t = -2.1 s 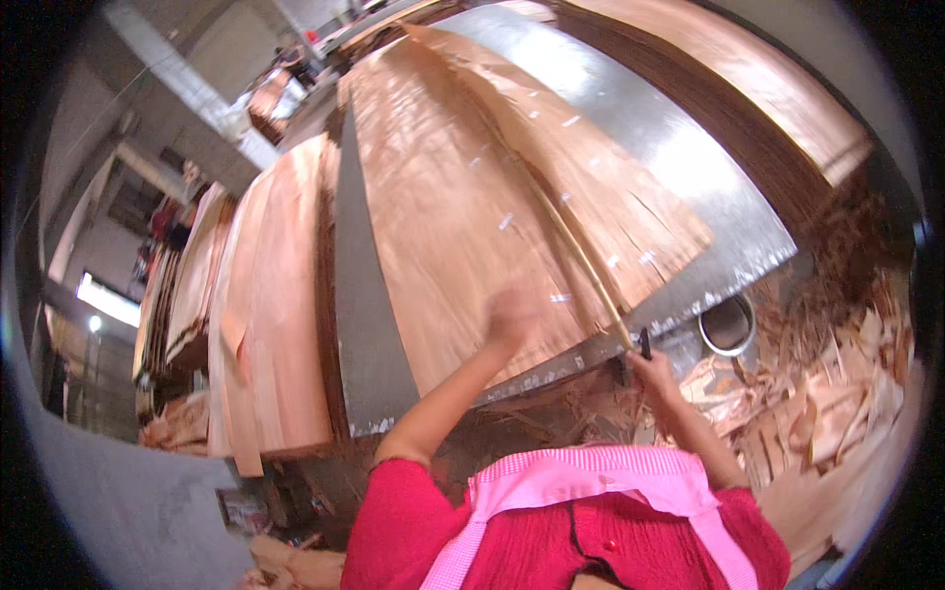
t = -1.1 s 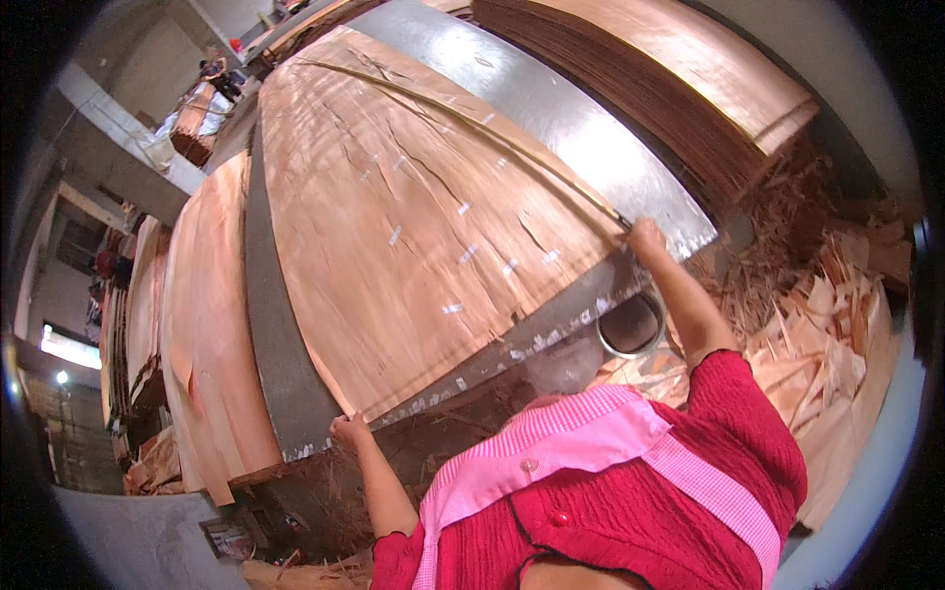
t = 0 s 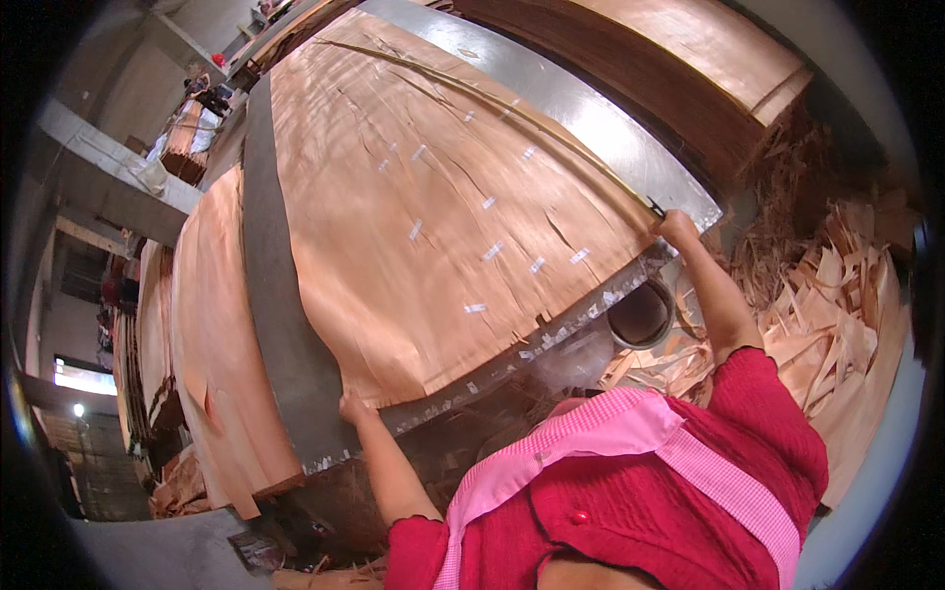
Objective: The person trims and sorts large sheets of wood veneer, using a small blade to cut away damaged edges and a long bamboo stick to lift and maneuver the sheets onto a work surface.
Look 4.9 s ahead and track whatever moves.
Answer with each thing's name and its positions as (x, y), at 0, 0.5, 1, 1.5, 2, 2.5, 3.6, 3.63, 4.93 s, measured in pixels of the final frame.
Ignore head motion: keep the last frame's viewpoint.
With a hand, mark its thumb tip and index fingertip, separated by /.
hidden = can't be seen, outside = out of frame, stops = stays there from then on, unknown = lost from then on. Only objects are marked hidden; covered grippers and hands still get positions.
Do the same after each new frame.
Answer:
large taped veneer sheet: (428, 199) (469, 196) (415, 215) stops
long bamboo stick: (495, 103) (506, 122) (471, 172) (391, 118) stops
small black knife: (657, 209) (638, 227) (559, 276) (593, 356) (594, 347) (632, 294) (482, 143) (481, 143) (461, 171)
white tape strip: hidden hidden hidden hidden (578, 354) (643, 294) (471, 136) (470, 137) hidden
left hand: (353, 389)/(348, 386) (377, 404)/(364, 402) (380, 410)/(369, 403) (541, 396)/(541, 390) (560, 361)/(554, 350) (618, 309)/(617, 306) (468, 166)/(450, 159) (467, 168)/(451, 159) (474, 193)/(458, 188)
right hand: (656, 232)/(663, 226) (633, 231)/(632, 222) (560, 274)/(551, 263) (593, 359)/(590, 344) (585, 355)/(587, 344) (623, 312)/(618, 299) (469, 154)/(477, 155) (470, 154)/(478, 156) (462, 187)/(466, 184)

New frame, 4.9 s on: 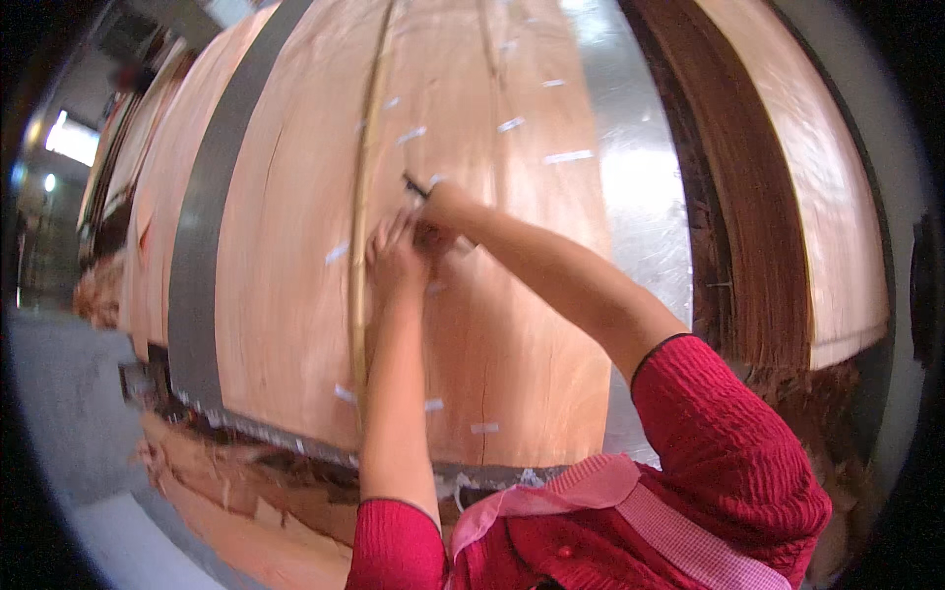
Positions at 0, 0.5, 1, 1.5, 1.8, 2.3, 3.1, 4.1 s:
large taped veneer sheet: (413, 147) (413, 147) (413, 147) (413, 147) (413, 147) (413, 147) (413, 147) (384, 184)
long bamboo stick: (368, 125) (368, 125) (368, 125) (368, 125) (368, 125) (368, 125) (368, 125) (301, 175)
small black knife: (425, 195) (564, 116) (541, 57) (495, 46) (511, 42) (627, 253) (584, 384) (547, 383)
white tape strip: hidden (553, 103) (526, 49) (497, 50) (505, 54) (508, 54) hidden hidden
left hand: (418, 240)/(406, 218) (447, 162)/(424, 139) (510, 82)/(492, 63) (495, 78)/(489, 70) (495, 79)/(492, 70) (420, 391)/(397, 353) (407, 418)/(372, 386) (297, 358)/(295, 337)
right hand: (411, 221)/(423, 213) (539, 112)/(538, 115) (515, 57)/(520, 66) (505, 58)/(508, 58) (504, 63)/(516, 65) (638, 258)/(625, 232) (590, 394)/(589, 365) (561, 397)/(577, 374)

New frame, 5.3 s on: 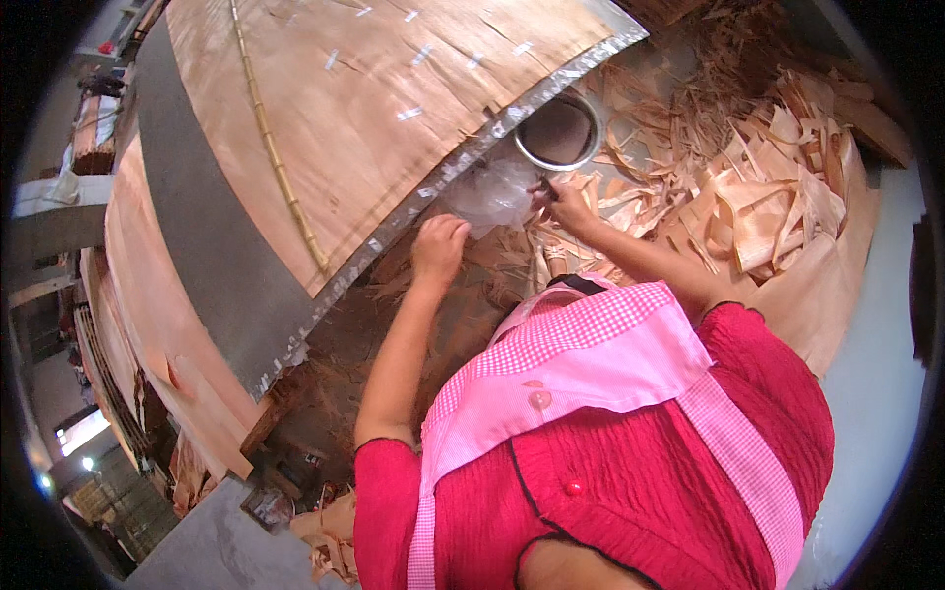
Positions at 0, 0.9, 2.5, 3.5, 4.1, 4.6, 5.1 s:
small black knife: (548, 192) (699, 146) (451, 250) (235, 426) (241, 430) (195, 459) (175, 401)
narrow orange veneer strip: (160, 366) (160, 366) (160, 366) (160, 366) (176, 398) (173, 396) (186, 337)
long white tape strip: hidden (622, 161) (384, 424) (238, 434) hidden hidden (184, 417)
left hand: (459, 220)/(452, 214) (503, 200)/(498, 200) (381, 411)/(381, 415) (261, 470)/(263, 468) (251, 471)/(253, 468) (188, 471)/(181, 466) (167, 416)/(172, 399)
right hand: (536, 190)/(530, 188) (687, 159)/(682, 151) (437, 263)/(432, 266) (239, 435)/(242, 433) (244, 439)/(246, 433) (198, 458)/(185, 454) (164, 391)/(165, 387)

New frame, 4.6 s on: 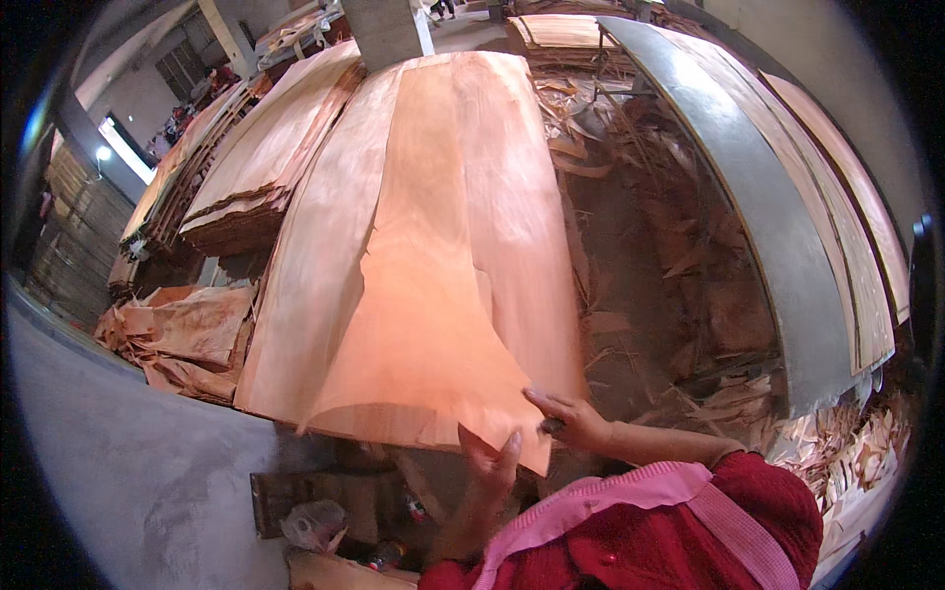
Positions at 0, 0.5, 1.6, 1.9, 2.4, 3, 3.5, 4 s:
small black knife: (552, 425) (751, 328) (792, 280) (798, 277) (805, 249) (789, 299) (772, 352) hidden
narrow orange veneer strip: (418, 273) (553, 253) (559, 226) (565, 225) (584, 206) (575, 229) (553, 251) (548, 260)
long white tape strip: hidden (705, 354) (742, 287) (759, 292) (766, 248) (766, 294) (740, 371) (715, 415)
left hand: (515, 434)/(472, 403) (606, 309)/(594, 299) (605, 250)/(614, 254) (600, 267)/(612, 280) (618, 222)/(634, 222) (595, 245)/(612, 248) (604, 292)/(625, 277) (610, 323)/(608, 311)
right hand: (542, 426)/(530, 395) (750, 300)/(742, 298) (793, 262)/(792, 266) (801, 256)/(799, 260) (811, 226)/(806, 232) (796, 268)/(790, 271) (776, 314)/(771, 315) (727, 387)/(721, 388)

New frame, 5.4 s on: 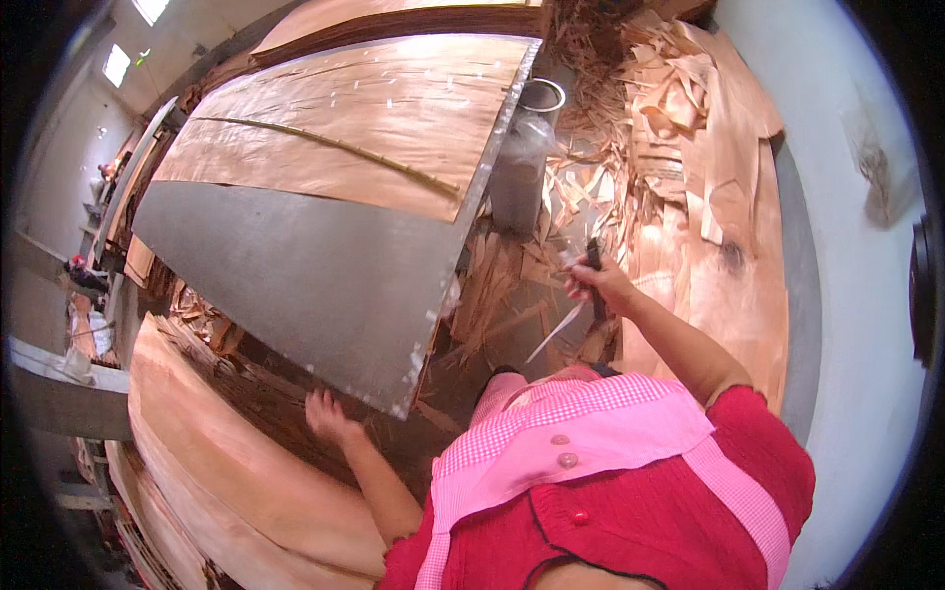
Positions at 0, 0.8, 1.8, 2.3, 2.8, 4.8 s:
large taped veneer sheet: (354, 118) (361, 152) (345, 159) (346, 158) (350, 162) (278, 216)
long bamboo stick: (340, 145) (340, 145) (301, 146) (301, 141) (303, 143) (240, 216)
small black knife: (595, 277) (524, 70) (513, 51) (509, 51) (512, 59) (386, 33)
long white tape strip: (558, 327) (537, 104) hidden hidden (525, 85) (392, 38)
left hand: (321, 400)/(317, 394) (436, 203)/(400, 201) (416, 244)/(403, 244) (409, 238)/(397, 237) (409, 232)/(397, 231) (390, 58)/(384, 59)
right hand: (574, 268)/(569, 272) (524, 60)/(523, 63) (512, 58)/(515, 59) (510, 60)/(515, 61) (515, 68)/(519, 67) (392, 34)/(394, 36)

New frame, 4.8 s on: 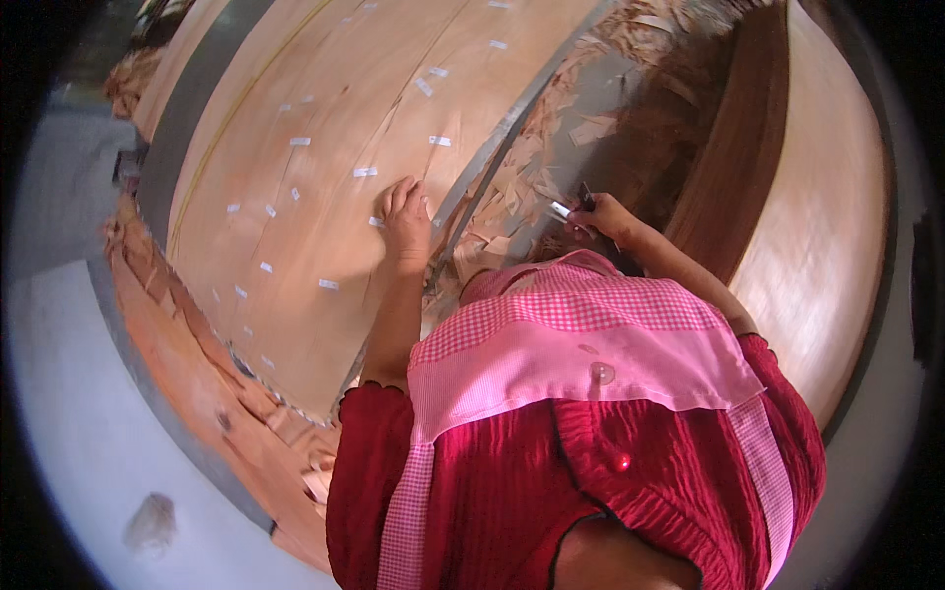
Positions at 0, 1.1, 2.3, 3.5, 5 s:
small black knife: (588, 202) (674, 55) outside outside outside
long white tape strip: (560, 212) (643, 77) outside outside outside
left hand: (424, 201)/(421, 188) outside outside outside (696, 65)/(683, 71)
right hand: (571, 216)/(568, 218) (663, 56)/(661, 58) outside outside outside

